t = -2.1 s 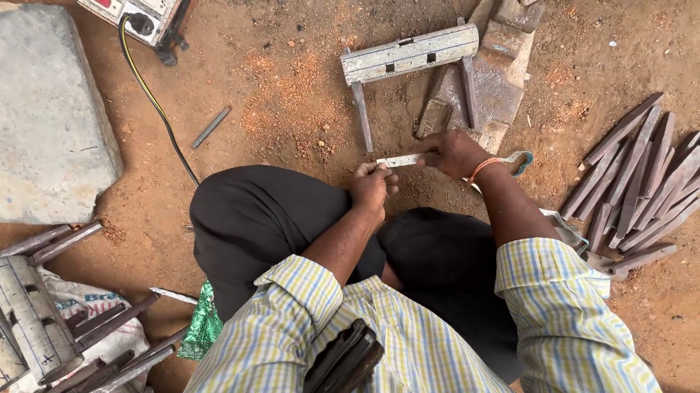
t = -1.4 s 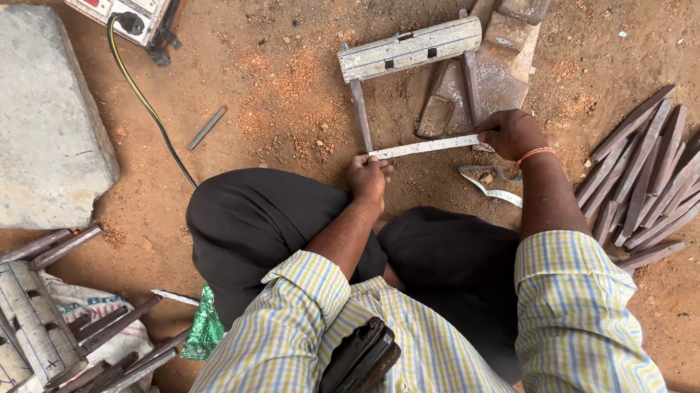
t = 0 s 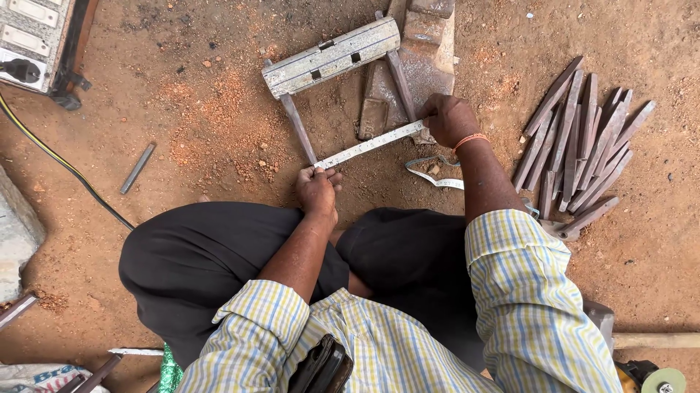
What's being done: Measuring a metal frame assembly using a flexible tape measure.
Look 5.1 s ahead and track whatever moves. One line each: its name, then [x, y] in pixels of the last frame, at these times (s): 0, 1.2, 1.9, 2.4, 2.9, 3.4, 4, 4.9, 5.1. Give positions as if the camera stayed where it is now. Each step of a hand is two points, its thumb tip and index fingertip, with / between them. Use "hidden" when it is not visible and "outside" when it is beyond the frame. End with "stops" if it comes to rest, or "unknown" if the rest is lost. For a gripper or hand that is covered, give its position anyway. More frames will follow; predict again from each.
white and blue flexible tape measure: [374, 143] [362, 154] [365, 165] [371, 163] [393, 154] [374, 154] [373, 152] [370, 142] [377, 139]
left hand: [318, 170]/[320, 166] [318, 166]/[322, 165] [358, 161]/[361, 165] [365, 161]/[366, 163] [371, 165]/[371, 164] [363, 155]/[364, 156] [331, 161]/[332, 161] [322, 157]/[324, 157] [325, 158]/[325, 157]
right hand: [426, 120]/[422, 119] [424, 125]/[420, 123] [373, 165]/[368, 157] [381, 162]/[378, 151] [612, 58]/outside [375, 144]/[372, 107] [406, 146]/[408, 140] [422, 120]/[418, 119] [425, 119]/[421, 117]

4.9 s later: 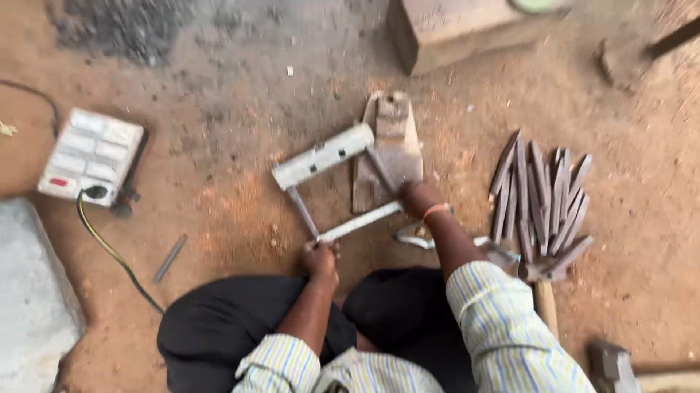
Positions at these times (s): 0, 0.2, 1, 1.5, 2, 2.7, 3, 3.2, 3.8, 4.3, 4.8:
white and blue flexible tape measure: [363, 221] [369, 217] [367, 212] [369, 211] [369, 212] [369, 213] [368, 213] [368, 212] [372, 212] [384, 222] [364, 229]
left hand: [323, 239]/[324, 240] [325, 239]/[326, 239] [324, 238]/[326, 238] [327, 235]/[331, 235] [327, 230]/[329, 231] [327, 230]/[328, 231] [326, 230]/[327, 230] [326, 232]/[326, 230] [329, 230]/[329, 230] [356, 230]/[358, 231] [347, 237]/[348, 238]
right hand: [403, 197]/[400, 196] [406, 195]/[403, 194] [406, 187]/[403, 186] [409, 184]/[404, 184] [409, 186]/[405, 188] [410, 188]/[406, 190] [410, 188]/[406, 189] [410, 188]/[406, 189] [411, 188]/[408, 187] [393, 198]/[387, 190] [384, 225]/[373, 221]

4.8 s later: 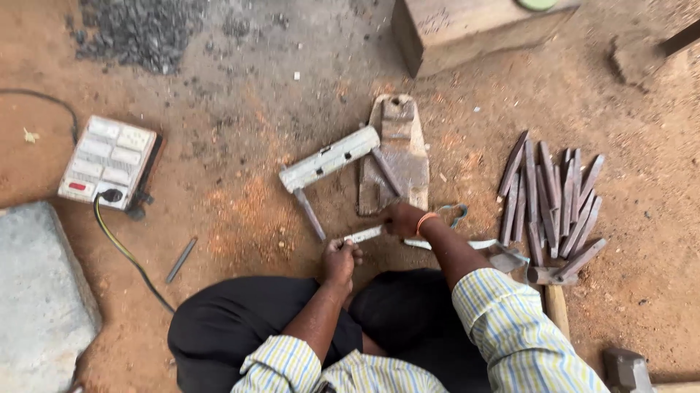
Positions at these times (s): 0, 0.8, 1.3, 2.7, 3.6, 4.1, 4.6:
white and blue flexible tape measure: [366, 234] [374, 223] [372, 217] [372, 216] [380, 224] [372, 205] [380, 196]
left hand: [349, 241]/[350, 242] [330, 242]/[333, 243] [328, 242]/[329, 243] [328, 242]/[330, 242] [336, 243]/[337, 243] [366, 205]/[365, 204] [375, 191]/[366, 191]
right hand: [386, 230]/[375, 225] [408, 210]/[408, 205] [410, 195]/[406, 194] [411, 193]/[407, 191] [419, 196]/[418, 196] [375, 213]/[374, 210] [388, 206]/[387, 207]

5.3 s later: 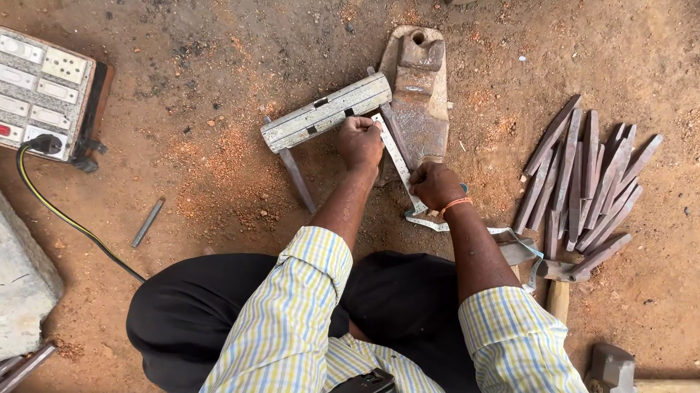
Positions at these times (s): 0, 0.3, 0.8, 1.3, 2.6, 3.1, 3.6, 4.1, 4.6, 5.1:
white and blue flexible tape measure: [398, 162] [397, 161] [397, 164] [399, 163] [397, 162] [397, 161] [396, 161] [381, 160] [317, 210] [321, 204]
left hand: [379, 123]/[372, 123] [375, 119]/[368, 123] [373, 114]/[366, 117] [372, 113]/[367, 116] [371, 113]/[367, 116] [372, 113]/[367, 116] [372, 112]/[366, 116] [345, 111]/[338, 92] [285, 169]/[286, 160] [296, 163]/[290, 154]
right hand: [412, 191]/[414, 185] [410, 192]/[415, 184] [409, 191]/[414, 185] [409, 193]/[412, 187] [408, 193]/[412, 188] [408, 193]/[412, 188] [408, 192]/[412, 187] [399, 198]/[398, 182] [334, 236]/[338, 229] [337, 232]/[343, 233]

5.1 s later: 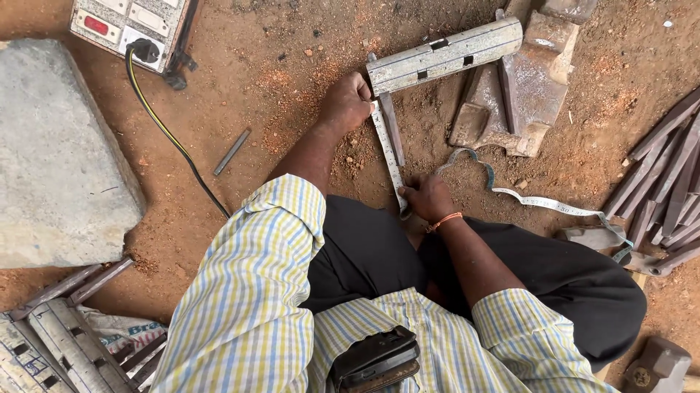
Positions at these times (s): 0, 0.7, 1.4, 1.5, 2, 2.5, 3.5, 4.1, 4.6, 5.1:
white and blue flexible tape measure: [389, 158] [391, 162] [390, 163] [389, 163] [396, 163] [396, 161] [616, 197] [500, 170] [486, 101] [481, 99]
left hand: [371, 112]/[366, 101] [371, 108]/[367, 98] [373, 109]/[367, 98] [372, 109]/[368, 99] [378, 109]/[373, 98] [377, 107]/[374, 95] [609, 185]/[616, 174] [502, 119]/[499, 116] [479, 67]/[470, 67] [470, 61]/[466, 57]
right hand: [401, 190]/[405, 191] [400, 192]/[406, 194] [400, 192]/[405, 197] [399, 193]/[404, 197] [405, 192]/[408, 189] [406, 190]/[408, 185] [629, 195]/[633, 167] [502, 125]/[498, 130] [495, 123]/[497, 116] [493, 130]/[493, 126]

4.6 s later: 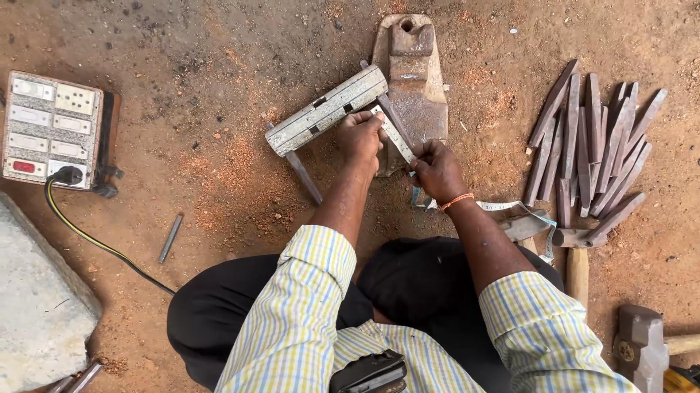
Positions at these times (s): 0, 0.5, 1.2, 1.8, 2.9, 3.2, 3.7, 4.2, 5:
white and blue flexible tape measure: [398, 142] [393, 141] [376, 133] [393, 152] [393, 157] [388, 163] [397, 186] [397, 186] [476, 181]
right hand: [412, 159]/[413, 152] [412, 165]/[412, 162] [410, 157]/[406, 148] [410, 165]/[402, 162] [408, 169]/[402, 165] [401, 172]/[395, 170] [391, 168]/[384, 168] [391, 177]/[384, 171] [603, 254]/[605, 237]

